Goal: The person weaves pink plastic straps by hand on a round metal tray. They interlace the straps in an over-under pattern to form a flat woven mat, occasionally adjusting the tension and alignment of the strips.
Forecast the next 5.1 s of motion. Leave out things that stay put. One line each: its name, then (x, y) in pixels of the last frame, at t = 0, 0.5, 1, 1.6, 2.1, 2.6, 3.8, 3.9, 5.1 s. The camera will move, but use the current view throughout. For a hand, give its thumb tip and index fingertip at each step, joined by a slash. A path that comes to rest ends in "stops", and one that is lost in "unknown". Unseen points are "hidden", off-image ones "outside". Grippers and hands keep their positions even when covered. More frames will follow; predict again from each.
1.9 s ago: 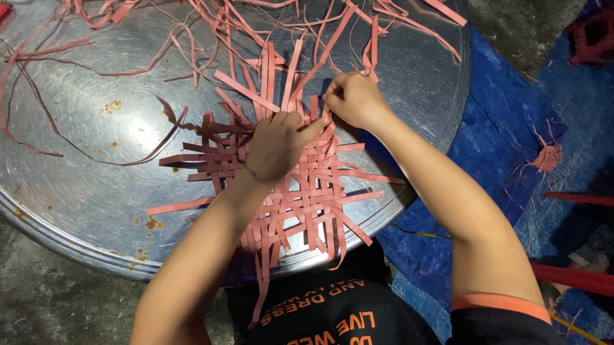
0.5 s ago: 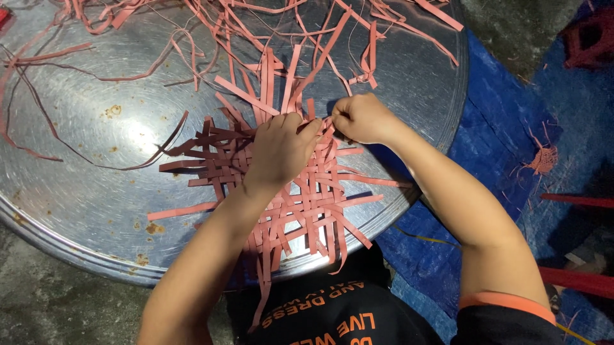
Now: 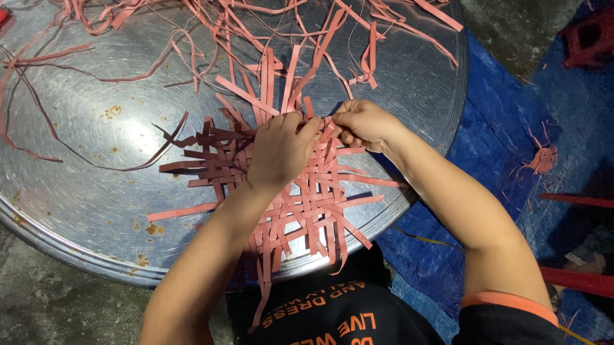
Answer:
right hand: (335, 118)/(337, 125) (337, 129)/(333, 131) (331, 132)/(327, 127) (326, 131)/(327, 129) (331, 139)/(326, 135) (337, 130)/(336, 134) (338, 136)/(332, 130) (335, 136)/(331, 132) (320, 137)/(331, 127)

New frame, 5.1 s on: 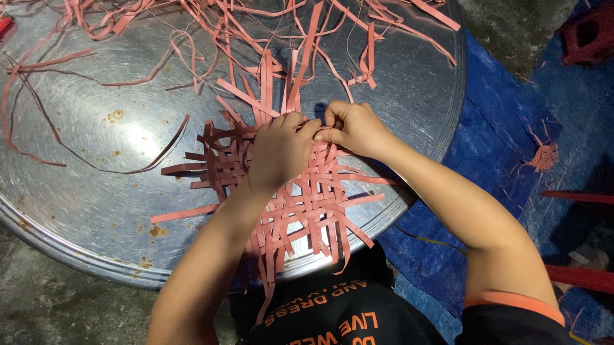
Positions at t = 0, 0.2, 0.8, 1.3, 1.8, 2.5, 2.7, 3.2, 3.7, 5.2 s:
left hand: (310, 140)/(313, 129) (303, 135)/(310, 128) (306, 133)/(307, 131) (303, 134)/(312, 127) (307, 139)/(309, 139) (309, 140)/(302, 140) (307, 141)/(302, 141) (303, 147)/(298, 141) (306, 146)/(301, 142) (302, 146)/(310, 141)
right hand: (318, 136)/(329, 127) (320, 138)/(329, 131) (329, 134)/(332, 131) (328, 132)/(329, 130) (328, 137)/(328, 133) (325, 137)/(328, 128) (325, 139)/(328, 135) (317, 137)/(327, 139) (320, 140)/(337, 136) (334, 134)/(335, 127)

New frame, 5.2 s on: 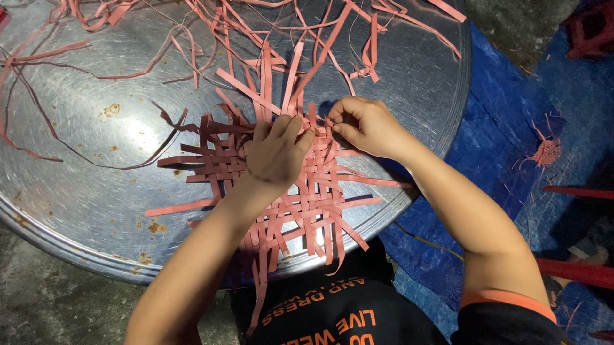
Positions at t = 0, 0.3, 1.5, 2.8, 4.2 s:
left hand: (301, 139)/(309, 133) (299, 139)/(310, 130) (300, 134)/(302, 127) (300, 137)/(304, 122) (296, 135)/(296, 138)
right hand: (333, 126)/(334, 119) (325, 130)/(328, 128) (322, 148)/(328, 145) (320, 139)/(315, 145) (309, 147)/(314, 140)

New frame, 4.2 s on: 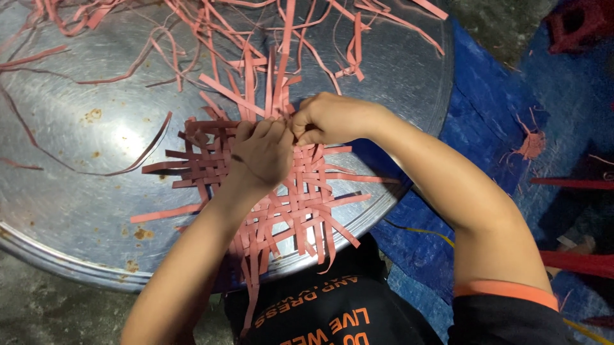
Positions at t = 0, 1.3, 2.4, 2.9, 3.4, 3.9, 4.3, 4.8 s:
left hand: (285, 137)/(285, 139) (288, 141)/(289, 132) (288, 140)/(292, 122) (286, 139)/(290, 129) (290, 140)/(287, 138) (289, 141)/(291, 133) (289, 140)/(294, 125) (291, 140)/(294, 124)
right hand: (299, 148)/(303, 141) (306, 135)/(312, 137) (310, 136)/(313, 139) (298, 141)/(301, 136) (312, 135)/(312, 135) (312, 141)/(312, 137) (308, 140)/(310, 134) (306, 136)/(320, 137)

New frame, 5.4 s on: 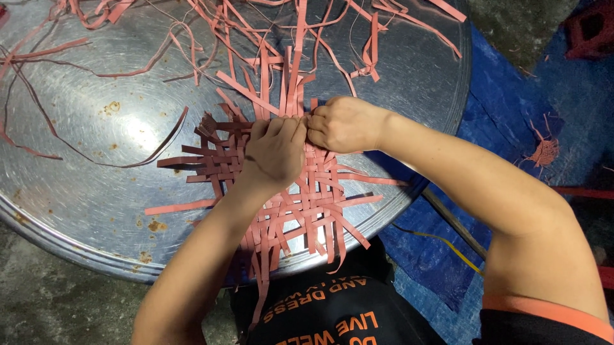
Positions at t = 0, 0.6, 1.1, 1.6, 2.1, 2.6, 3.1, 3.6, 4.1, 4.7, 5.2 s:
long pink weaving strap: (228, 127) (229, 128) (228, 127) (225, 127) (223, 127) (223, 126) (223, 123) (212, 118) (213, 126) (190, 127) (248, 119)
left hand: (299, 141)/(302, 121) (298, 139)/(305, 121) (310, 146)/(307, 118) (310, 146)/(304, 119) (311, 145)/(306, 114) (310, 144)/(302, 121) (310, 144)/(299, 120) (302, 139)/(294, 135) (256, 152)/(250, 152) (212, 146)/(192, 151) (252, 126)/(244, 122)
right hand: (308, 133)/(319, 137) (330, 107)/(335, 112) (339, 129)/(340, 127) (317, 129)/(315, 118) (326, 132)/(319, 112) (326, 132)/(318, 111) (328, 129)/(312, 108) (291, 109)/(276, 103) (283, 115)/(276, 117) (276, 121)/(273, 121) (279, 123)/(266, 107)

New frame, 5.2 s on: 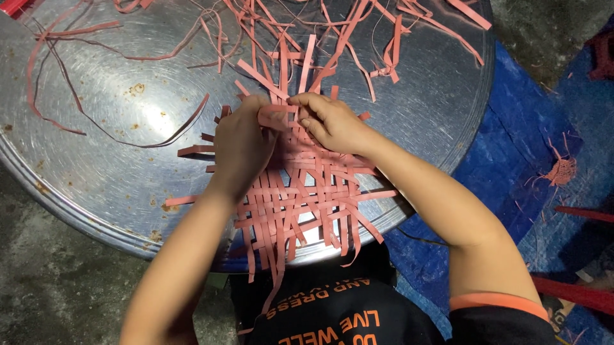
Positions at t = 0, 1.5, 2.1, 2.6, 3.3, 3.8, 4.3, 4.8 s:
pink woven strap mat: (293, 180) (292, 180) (292, 177) (291, 175) (297, 194) (300, 193) stops
long pink weaving strap: (273, 115) (326, 120) (306, 121) (340, 58) (352, 193) (390, 163) (397, 113) (392, 118)
left hand: (276, 122)/(269, 117) (259, 131)/(262, 120) (264, 120)/(260, 108) (271, 124)/(276, 121) (246, 73)/(241, 65) (252, 81)/(253, 71) (298, 129)/(297, 120) (297, 126)/(299, 117)
right hand: (303, 121)/(292, 104) (325, 89)/(330, 80) (278, 123)/(278, 119) (283, 116)/(287, 111) (325, 134)/(317, 132) (326, 126)/(330, 121) (320, 124)/(318, 116) (318, 124)/(316, 116)

